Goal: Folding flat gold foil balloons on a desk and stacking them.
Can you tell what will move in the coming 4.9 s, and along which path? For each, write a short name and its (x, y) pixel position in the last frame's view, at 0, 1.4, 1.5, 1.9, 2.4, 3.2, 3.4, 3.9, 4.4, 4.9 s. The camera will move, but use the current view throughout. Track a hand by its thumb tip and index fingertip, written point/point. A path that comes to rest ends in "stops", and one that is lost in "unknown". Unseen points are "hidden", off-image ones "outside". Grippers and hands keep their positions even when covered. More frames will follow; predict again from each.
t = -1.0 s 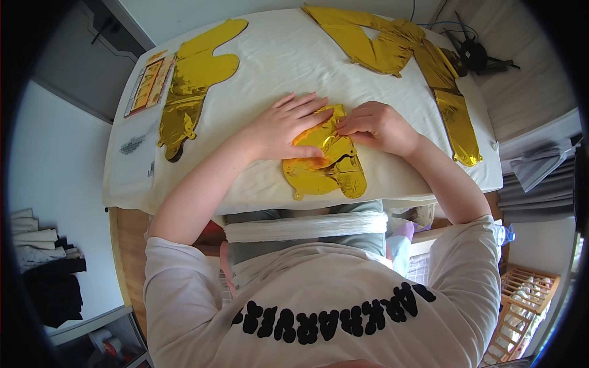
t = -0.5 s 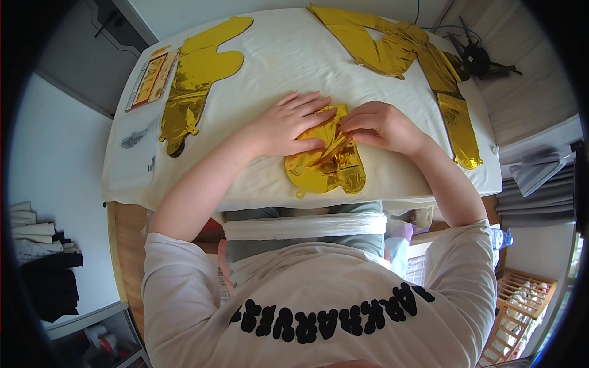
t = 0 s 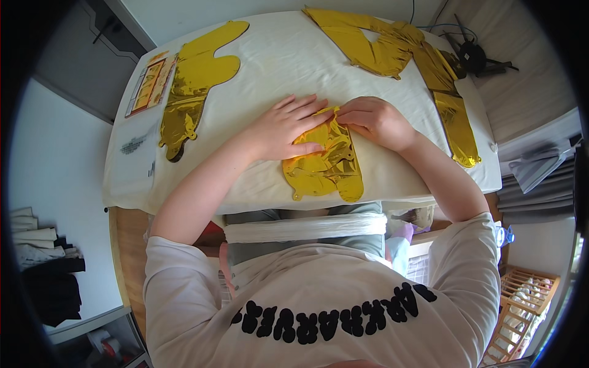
right hand: (348, 128)/(341, 119) (349, 130)/(340, 121) (353, 135)/(341, 125) (354, 142)/(342, 130) (355, 144)/(345, 134) (353, 145)/(345, 136) (352, 144)/(344, 136) (353, 143)/(343, 134) stops

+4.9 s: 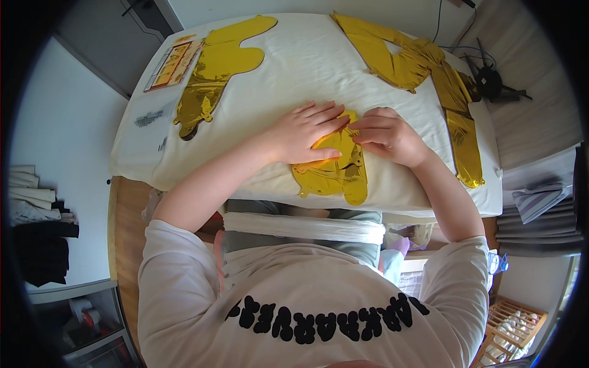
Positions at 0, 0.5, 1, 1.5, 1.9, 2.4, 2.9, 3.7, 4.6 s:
left hand: (336, 156)/(345, 116) (336, 152)/(344, 117) (331, 145)/(338, 111) (326, 158)/(335, 126) (324, 163)/(329, 132) (328, 165)/(325, 132) (326, 148)/(341, 118) (329, 155)/(347, 132) (321, 141)/(342, 117)
right hand: (364, 144)/(359, 138) (363, 149)/(359, 139) (351, 148)/(352, 140) (348, 145)/(346, 131) (354, 141)/(354, 129) (353, 152)/(352, 142) (353, 166)/(353, 152) (356, 189)/(346, 178) (343, 142)/(344, 136)

